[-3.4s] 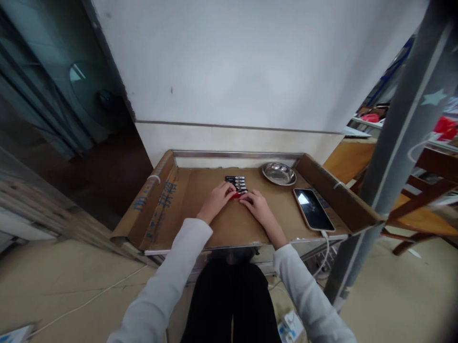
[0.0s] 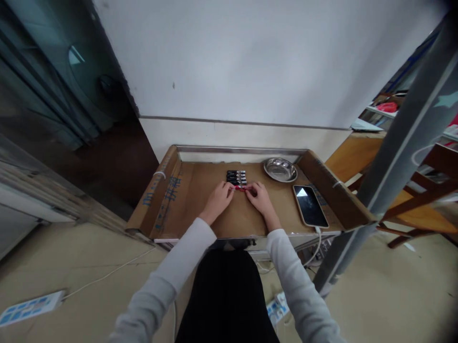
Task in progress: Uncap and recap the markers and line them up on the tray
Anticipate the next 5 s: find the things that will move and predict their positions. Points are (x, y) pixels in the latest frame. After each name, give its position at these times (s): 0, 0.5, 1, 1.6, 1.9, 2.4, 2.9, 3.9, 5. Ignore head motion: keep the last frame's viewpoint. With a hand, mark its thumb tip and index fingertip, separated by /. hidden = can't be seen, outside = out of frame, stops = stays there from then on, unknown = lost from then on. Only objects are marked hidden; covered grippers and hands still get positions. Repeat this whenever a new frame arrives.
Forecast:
red marker: (240, 189) (241, 185) (242, 183) (241, 184) (240, 184) (239, 192) (229, 181) (207, 182) (207, 182)
left hand: (232, 192)/(235, 190) (236, 188)/(236, 188) (239, 183)/(242, 180) (239, 183)/(243, 181) (240, 185)/(243, 176) (242, 192)/(243, 188) (234, 182)/(235, 176) (238, 187)/(238, 187) (242, 189)/(242, 185)
right hand: (248, 192)/(245, 189) (250, 187)/(248, 186) (248, 184)/(245, 183) (247, 185)/(244, 183) (243, 187)/(241, 185) (255, 184)/(254, 184) (243, 193)/(242, 175) (250, 186)/(250, 187) (252, 186)/(250, 185)

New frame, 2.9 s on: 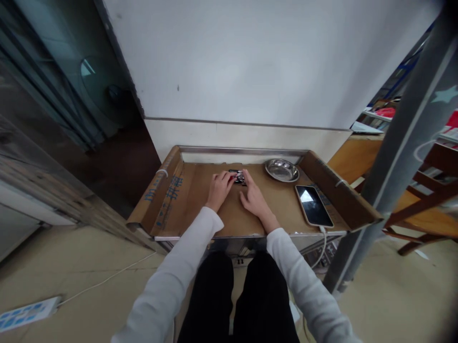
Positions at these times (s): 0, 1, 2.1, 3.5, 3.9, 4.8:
red marker: (230, 178) (209, 180) stops
black marker: (240, 182) (241, 182) (238, 188) (210, 179) stops
left hand: (236, 180)/(237, 175) (239, 186)/(240, 186) (243, 188)/(244, 185) (236, 184)/(237, 181) (237, 184)/(237, 182) (237, 183)/(242, 175)
right hand: (244, 191)/(244, 173) (252, 186)/(252, 186) (254, 185)/(252, 185) (248, 185)/(248, 184) (248, 185)/(247, 184) (247, 184)/(243, 182)

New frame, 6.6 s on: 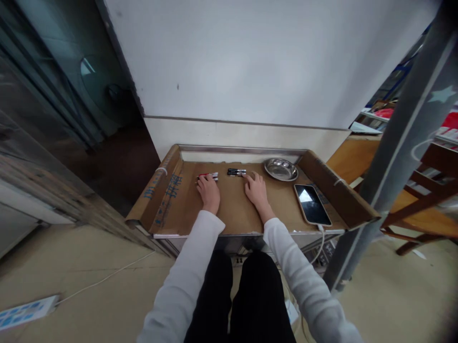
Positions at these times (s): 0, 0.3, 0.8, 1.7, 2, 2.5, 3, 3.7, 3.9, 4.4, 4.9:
black marker: (237, 173) (237, 173) (237, 173) (240, 174) (239, 183) (231, 180) (205, 182) stops
black marker: (237, 170) (237, 170) (237, 170) (237, 170) (237, 170) (237, 170) (237, 170) (237, 170) (240, 174) (243, 175) (244, 184)
left hand: (212, 181)/(210, 178) (215, 179)/(216, 174) (234, 176)/(234, 175) (235, 177)/(242, 170) (241, 184)/(240, 180) (234, 181)/(234, 179) (213, 182)/(217, 175) (236, 182)/(237, 181) (236, 181)/(238, 180) (237, 182)/(242, 170) (243, 186)/(244, 183)
right hand: (248, 183)/(244, 175) (249, 183)/(246, 178) (246, 182)/(246, 180) (246, 178)/(245, 176) (254, 179)/(253, 179) (242, 188)/(240, 172) (248, 179)/(245, 171) (245, 181)/(244, 181) (245, 180)/(243, 180) (249, 180)/(247, 178) (253, 184)/(251, 184)

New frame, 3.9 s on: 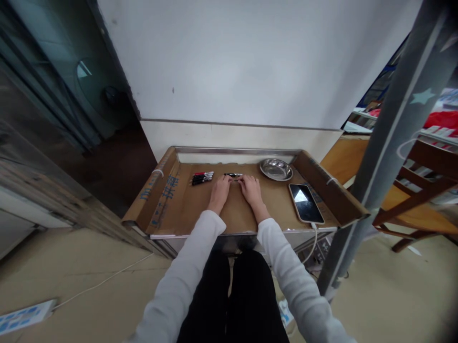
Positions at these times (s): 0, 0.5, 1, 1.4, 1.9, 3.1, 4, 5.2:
black marker: (233, 174) (237, 175) (238, 184) (216, 185) (208, 183) (235, 177) (229, 165) (232, 177)
left hand: (231, 182)/(233, 181) (233, 183)/(237, 171) (238, 187)/(239, 184) (222, 186)/(222, 183) (217, 189)/(220, 184) (236, 179)/(237, 178) (223, 163)/(222, 158) (228, 183)/(234, 178)
right hand: (240, 181)/(238, 181) (244, 180)/(242, 179) (248, 184)/(246, 184) (241, 191)/(246, 172) (245, 193)/(245, 186) (240, 176)/(238, 176) (243, 173)/(242, 170) (239, 184)/(237, 179)

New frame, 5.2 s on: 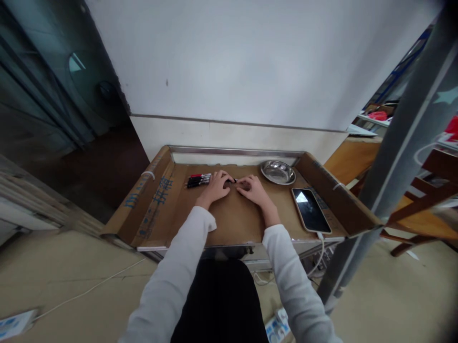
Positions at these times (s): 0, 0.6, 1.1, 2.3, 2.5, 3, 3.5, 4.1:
black marker: (198, 184) (198, 184) hidden (233, 177) (226, 175) (232, 183) stops
left hand: (227, 187)/(233, 182) (229, 181)/(232, 179) (207, 181)/(209, 178) (229, 176)/(229, 167) (215, 170)/(214, 164) (228, 188)/(233, 188) (227, 192)/(234, 189) (228, 185)/(229, 184)
right hand: (239, 188)/(237, 183) (242, 186)/(240, 186) (245, 182)/(239, 180) (239, 179)/(237, 177) (241, 179)/(239, 177) (238, 188)/(233, 187) (241, 197)/(240, 191) (242, 187)/(241, 186)

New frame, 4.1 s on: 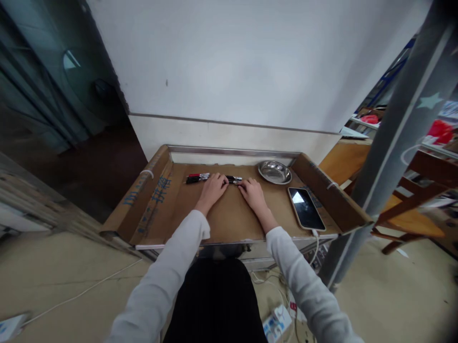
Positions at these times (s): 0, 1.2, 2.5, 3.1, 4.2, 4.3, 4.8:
black marker: (197, 181) (215, 174) (229, 177) (223, 178) (230, 188) stops
left hand: (226, 184)/(228, 184) (219, 177)/(218, 175) (229, 182)/(227, 171) (214, 173)/(214, 169) (226, 201)/(228, 196) (228, 201)/(229, 200) (228, 182)/(229, 179)
right hand: (240, 186)/(239, 185) (224, 191)/(225, 190) (234, 178)/(232, 174) (236, 180)/(235, 176) (234, 190)/(231, 188) (234, 191)/(231, 188) (236, 190)/(237, 189)

